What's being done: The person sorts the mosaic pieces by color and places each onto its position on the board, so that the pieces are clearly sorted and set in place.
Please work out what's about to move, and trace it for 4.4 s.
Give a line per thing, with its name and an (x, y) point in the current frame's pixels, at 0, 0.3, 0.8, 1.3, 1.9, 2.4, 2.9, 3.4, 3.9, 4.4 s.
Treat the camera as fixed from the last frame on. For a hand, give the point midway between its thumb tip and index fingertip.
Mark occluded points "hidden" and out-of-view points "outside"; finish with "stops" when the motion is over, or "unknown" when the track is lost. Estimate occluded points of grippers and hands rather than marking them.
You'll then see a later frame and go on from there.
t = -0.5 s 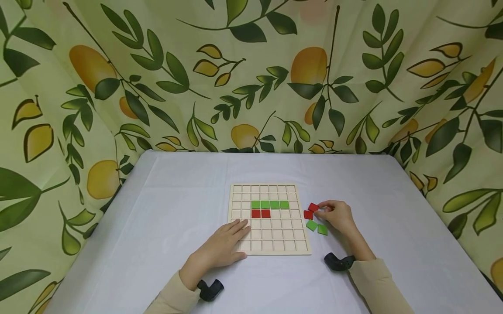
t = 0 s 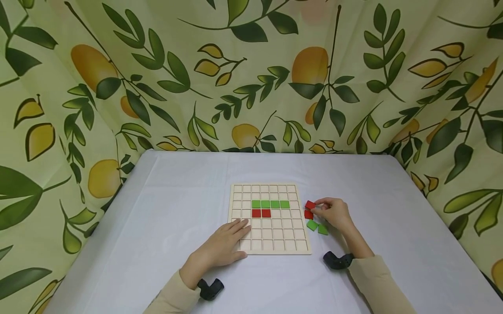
red square mosaic tile: (310, 205) (305, 206) (297, 208) (291, 210) (285, 212) (279, 213) stops
right hand: (318, 210) (313, 209) (305, 210) (298, 213) (292, 214) (286, 215) stops

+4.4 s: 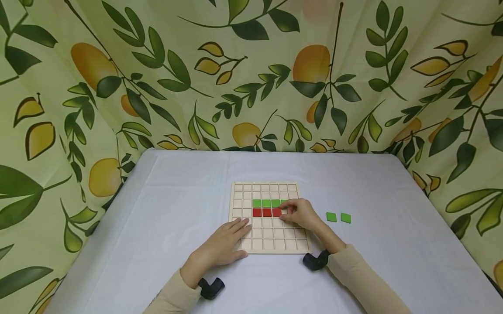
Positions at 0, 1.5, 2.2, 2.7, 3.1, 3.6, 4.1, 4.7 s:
right hand: (283, 215) (291, 216) (305, 209) (310, 210) (313, 213) (313, 213) (317, 211) (317, 214)

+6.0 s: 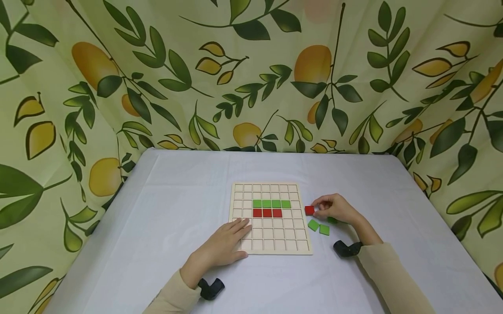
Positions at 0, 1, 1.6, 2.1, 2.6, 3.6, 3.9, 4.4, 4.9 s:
red square mosaic tile: (310, 210) (301, 211) (293, 213) (290, 213) stops
right hand: (317, 214) (308, 215) (301, 217) (296, 216) (294, 216) (294, 216) (294, 216) (296, 216) (305, 219)

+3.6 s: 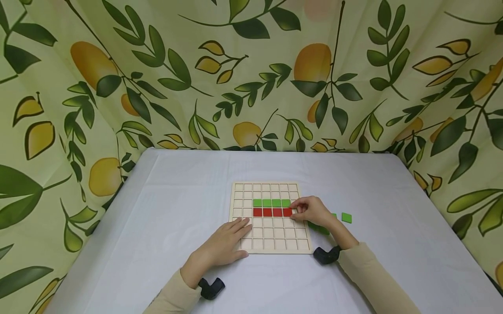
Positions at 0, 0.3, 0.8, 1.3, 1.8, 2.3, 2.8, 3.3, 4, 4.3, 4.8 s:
right hand: (294, 215) (294, 215) (296, 216) (305, 218) (321, 220) (335, 219) (350, 218) (356, 221) stops

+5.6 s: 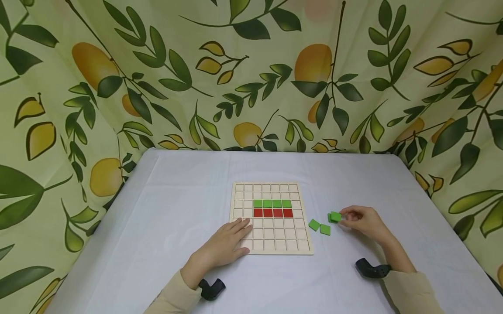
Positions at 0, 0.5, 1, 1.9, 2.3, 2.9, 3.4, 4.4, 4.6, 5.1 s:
green square mosaic tile: (336, 216) (328, 216) (319, 218) (303, 221) (297, 222) (285, 223) (278, 223) (264, 222) (263, 221) (260, 222)
right hand: (346, 220) (338, 220) (328, 222) (311, 225) (305, 227) (293, 228) (285, 228) (270, 226) (269, 226) (266, 226)

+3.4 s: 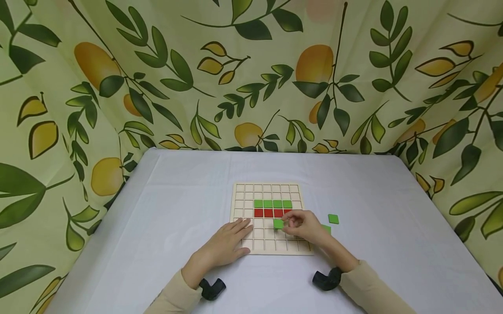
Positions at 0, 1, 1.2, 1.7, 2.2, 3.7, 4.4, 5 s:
green square mosaic tile: (278, 223) (265, 222) (263, 221) (261, 222) stops
right hand: (286, 229) (271, 227) (269, 226) (267, 226) (265, 226) (270, 229) (289, 232) (308, 227)

